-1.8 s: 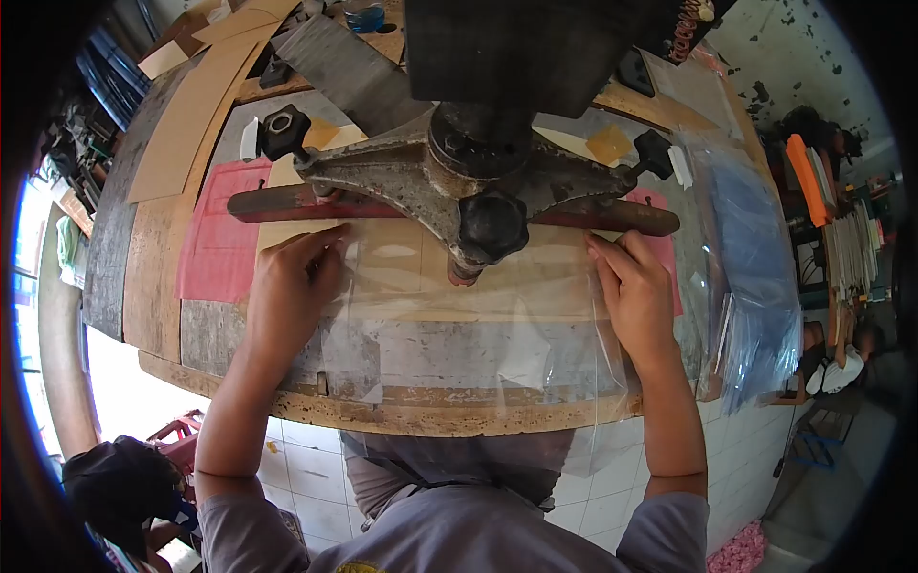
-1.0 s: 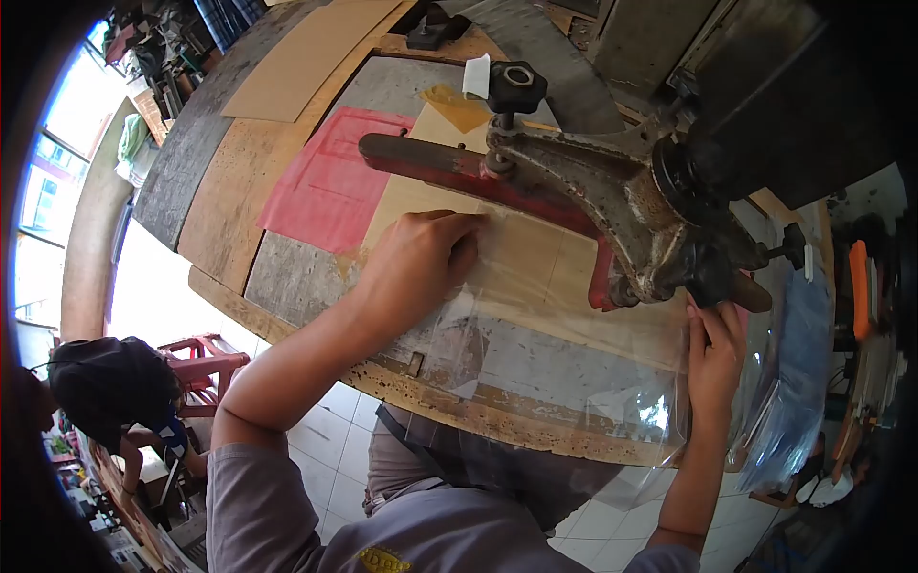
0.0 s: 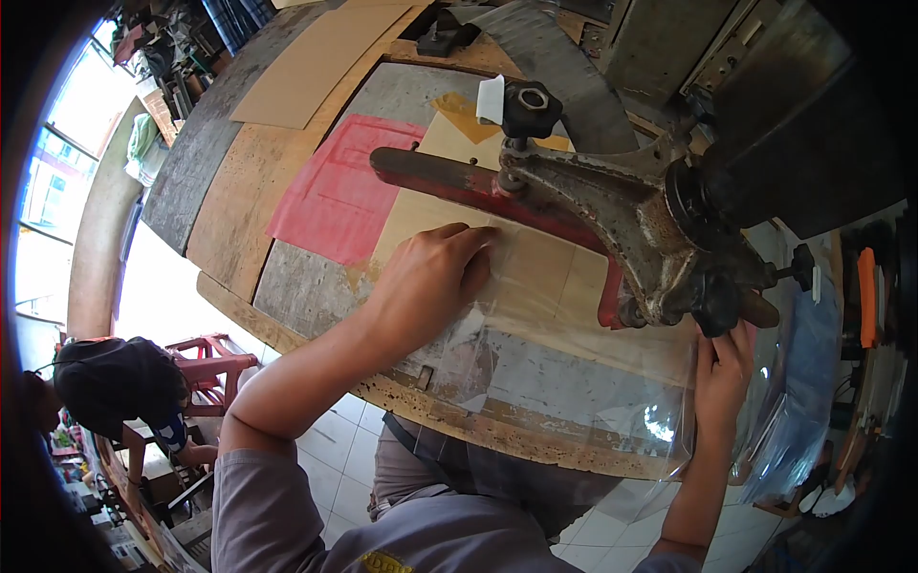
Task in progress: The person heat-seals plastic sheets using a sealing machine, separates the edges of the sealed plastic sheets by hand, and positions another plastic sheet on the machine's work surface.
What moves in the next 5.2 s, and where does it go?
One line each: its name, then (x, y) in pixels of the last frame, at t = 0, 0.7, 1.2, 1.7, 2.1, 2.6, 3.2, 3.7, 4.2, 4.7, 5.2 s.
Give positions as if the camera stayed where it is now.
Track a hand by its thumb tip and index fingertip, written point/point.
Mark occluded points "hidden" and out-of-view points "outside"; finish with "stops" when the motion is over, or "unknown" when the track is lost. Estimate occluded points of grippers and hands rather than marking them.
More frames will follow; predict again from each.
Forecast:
left hand: (479, 260)/(491, 234) (488, 257)/(502, 237) (489, 262)/(497, 243) (360, 384)/(347, 346) (388, 352)/(313, 366) (382, 347)/(316, 360) stops
right hand: (706, 329)/(709, 306) (706, 334)/(708, 315) (709, 348)/(709, 335) (712, 474)/(729, 456) (672, 456)/(708, 477) (663, 443)/(705, 474) (662, 438)/(706, 470) stops

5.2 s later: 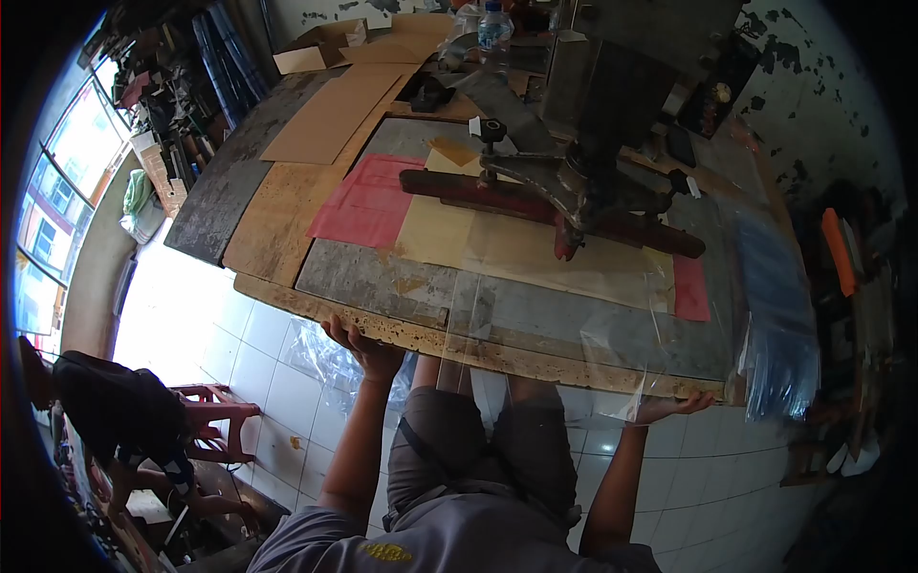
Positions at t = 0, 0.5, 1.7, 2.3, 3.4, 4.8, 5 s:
clear plastic sheet: (551, 315) (551, 315) (551, 315) (554, 308) (556, 362) (545, 353) (545, 352)
left hand: (404, 324)/(351, 326) (401, 323)/(350, 327) (363, 314)/(358, 296) (460, 251)/(478, 233) (458, 300)/(452, 256) (446, 295)/(440, 257) (443, 295)/(436, 253)
right hand: (638, 372)/(701, 391) (645, 370)/(700, 391) (726, 403)/(730, 375) (654, 270)/(649, 259) (680, 334)/(686, 317) (665, 333)/(666, 320) (664, 334)/(666, 316)

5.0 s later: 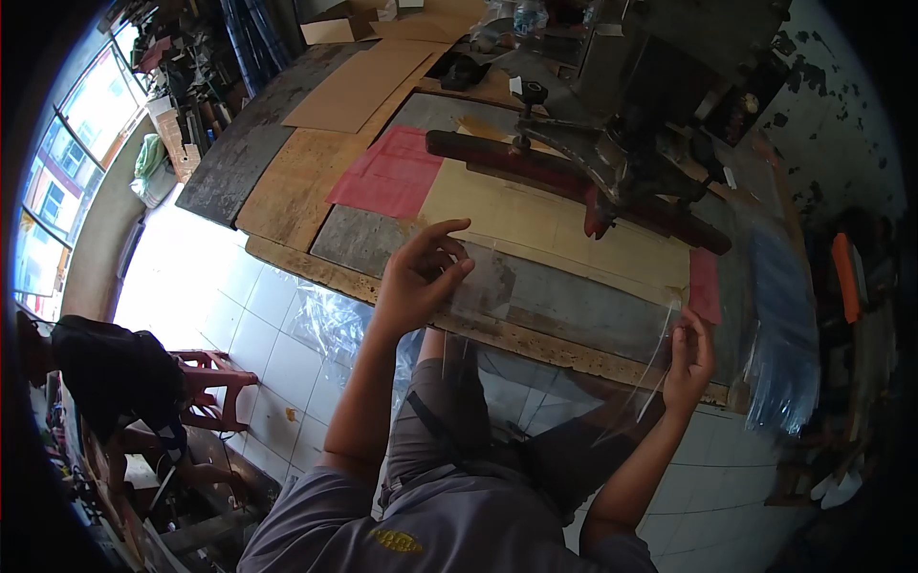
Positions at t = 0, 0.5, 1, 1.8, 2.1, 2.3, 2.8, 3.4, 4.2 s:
clear plastic sheet: (559, 338) (554, 338) (556, 338) (555, 342) (557, 345) (555, 345) (555, 343) (554, 343) (625, 339)
left hand: (467, 267)/(463, 224) (467, 261)/(462, 224) (469, 262)/(466, 225) (468, 274)/(477, 249) (470, 274)/(484, 239) (470, 274)/(481, 235) (470, 274)/(473, 229) (472, 269)/(469, 223) (485, 333)/(479, 310)
right hand: (679, 329)/(682, 312) (670, 351)/(682, 310) (669, 353)/(684, 313) (671, 343)/(681, 312) (671, 343)/(679, 313) (670, 342)/(678, 313) (670, 341)/(676, 313) (670, 342)/(675, 313) (752, 407)/(761, 387)

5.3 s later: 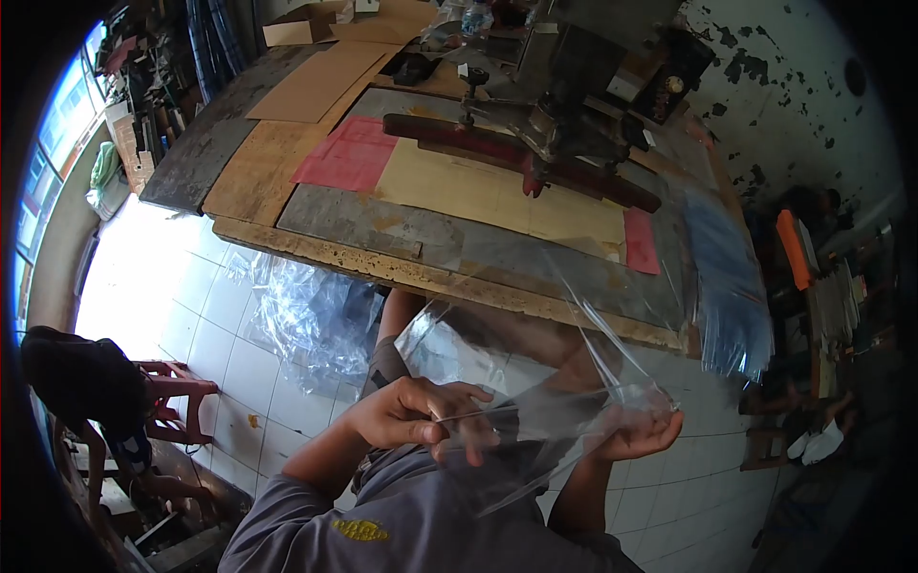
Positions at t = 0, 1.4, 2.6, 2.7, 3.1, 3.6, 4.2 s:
clear plastic sheet: (538, 380) (508, 480) (557, 308) (540, 300) (542, 279) (544, 305) (542, 301)
left hand: (435, 439)/(429, 458) (352, 519)/(374, 524) (594, 258)/(593, 273) (584, 256)/(583, 271) (579, 236)/(587, 250) (578, 265)/(584, 282) (582, 246)/(576, 271)
right hand: (616, 410)/(682, 413) (652, 453)/(660, 431) (564, 309)/(613, 245) (555, 310)/(603, 247) (562, 308)/(585, 282) (598, 324)/(611, 322) (607, 324)/(619, 327)

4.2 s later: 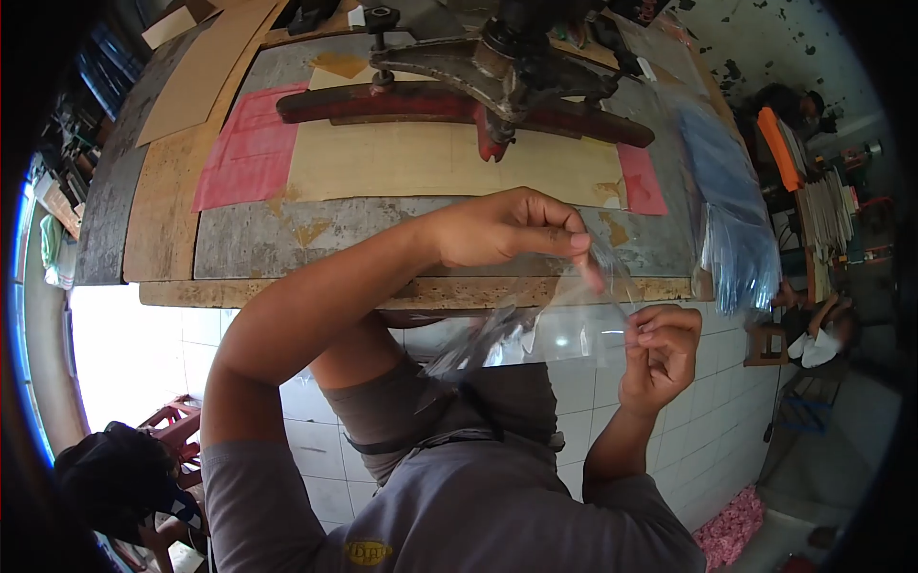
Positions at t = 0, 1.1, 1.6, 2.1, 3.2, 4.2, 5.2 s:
clear plastic sheet: (538, 318) (596, 406) (584, 395) (616, 376) (518, 299) (520, 282) (520, 283)
left hand: (589, 243)/(581, 273) (590, 412)/(612, 393) (564, 404)/(564, 381) (498, 311)/(486, 304) (411, 243)/(397, 207) (402, 231)/(390, 198) (403, 230)/(389, 194)
right hand: (623, 329)/(639, 337) (612, 412)/(630, 379) (660, 380)/(661, 368) (743, 355)/(738, 341) (633, 227)/(619, 223) (633, 227)/(620, 227) (626, 235)/(622, 226)

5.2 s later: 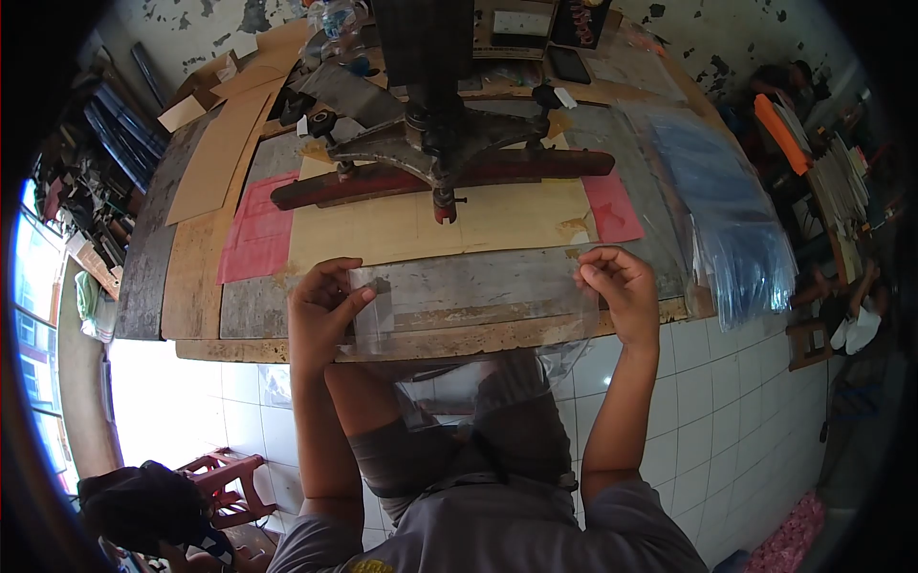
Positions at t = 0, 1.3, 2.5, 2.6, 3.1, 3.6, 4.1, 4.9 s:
left hand: (373, 293)/(359, 264) (369, 297)/(362, 269) (377, 303)/(371, 293) (377, 299)/(367, 292) (380, 305)/(371, 275) (374, 301)/(366, 271) (376, 297)/(368, 267) (366, 287)/(351, 255)
right hand: (585, 267)/(583, 260) (597, 257)/(595, 248) (600, 256)/(594, 247) (599, 256)/(594, 247) (599, 257)/(594, 248) (597, 260)/(591, 250) (604, 261)/(596, 251) (585, 245)/(585, 238)

